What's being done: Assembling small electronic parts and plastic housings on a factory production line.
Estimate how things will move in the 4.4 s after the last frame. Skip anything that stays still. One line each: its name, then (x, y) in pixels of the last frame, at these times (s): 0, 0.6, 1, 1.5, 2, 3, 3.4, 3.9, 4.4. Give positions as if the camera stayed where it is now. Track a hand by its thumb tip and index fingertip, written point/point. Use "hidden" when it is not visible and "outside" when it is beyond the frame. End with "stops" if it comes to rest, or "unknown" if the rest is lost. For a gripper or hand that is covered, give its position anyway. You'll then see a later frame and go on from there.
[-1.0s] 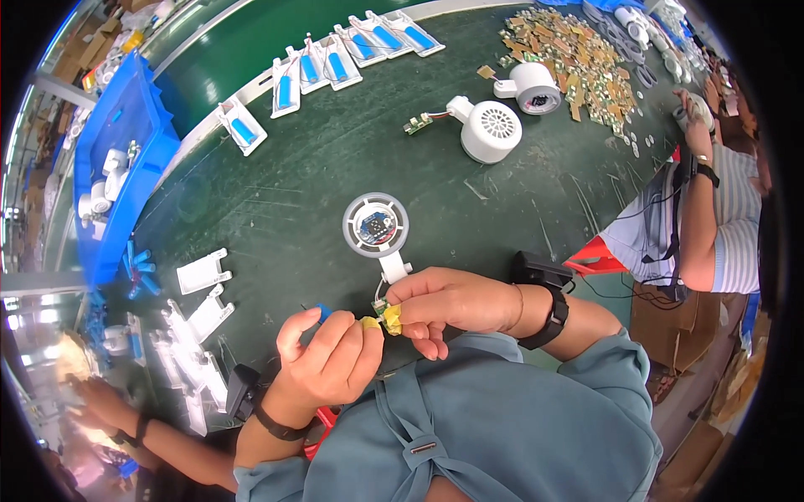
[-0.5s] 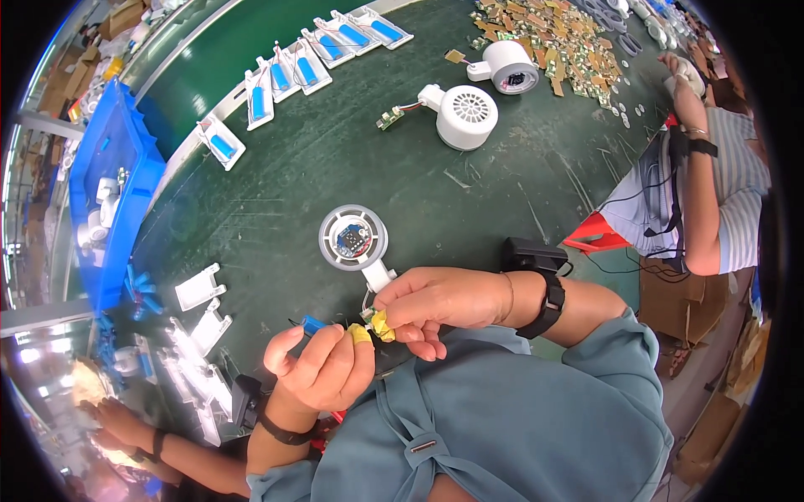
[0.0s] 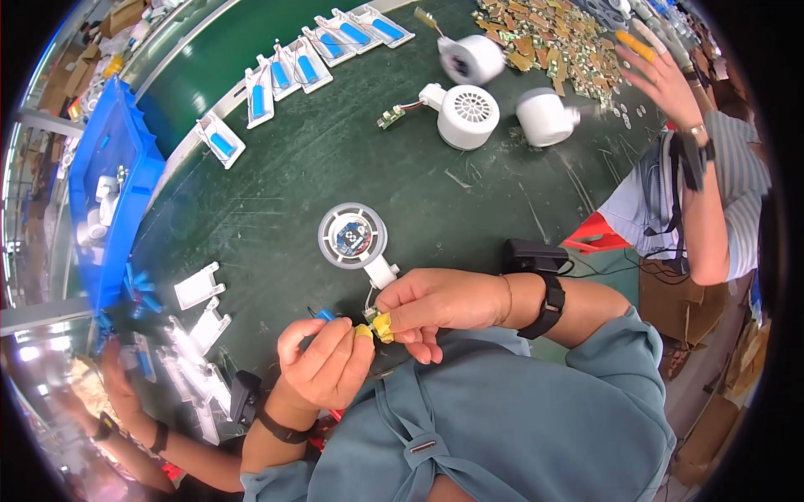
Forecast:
white fan head with grey rim and wired circuit board: (353, 237) (351, 234) (352, 232) (349, 223) (353, 222) (358, 216) (358, 229) (359, 235) (350, 238)
blue cylindrical battery: (324, 318) hidden hidden hidden (336, 323) (324, 298) (360, 288) (338, 332) (326, 341)
white plastic handle shell: (209, 326) (209, 326) (209, 326) (209, 326) (209, 326) (210, 326) (296, 319) (334, 329) (332, 330)
left hand: (364, 342)/(361, 338) (363, 333)/(363, 328) (365, 329)/(365, 325) (358, 325)/(352, 308) (354, 321)/(349, 301) (213, 354)/(186, 327) (289, 348)/(263, 315) (347, 342)/(298, 301) (344, 347)/(310, 312)
right hand: (385, 326)/(405, 338) (386, 324)/(404, 338) (386, 321)/(402, 335) (381, 306)/(371, 321) (376, 304)/(361, 313) (349, 331)/(331, 298) (395, 292)/(369, 279) (372, 332)/(352, 321) (376, 329)/(347, 322)

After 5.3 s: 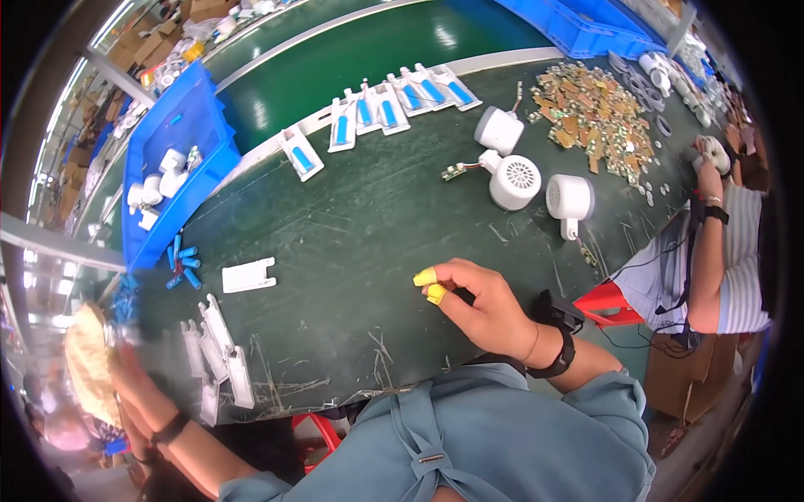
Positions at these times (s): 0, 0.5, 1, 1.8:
white fan head with grille and wired circuit board: (515, 182) (520, 177) (455, 208) (438, 229)
white handle shell with blue battery: (301, 156) (301, 156) (344, 248) (381, 293)
left hand: (108, 348)/(112, 342) (277, 238)/(265, 207) (344, 316)/(338, 279) (382, 317)/(383, 299)
right hand: (437, 295)/(424, 278) (454, 167)/(441, 172) (429, 280)/(420, 291) (419, 312)/(409, 317)

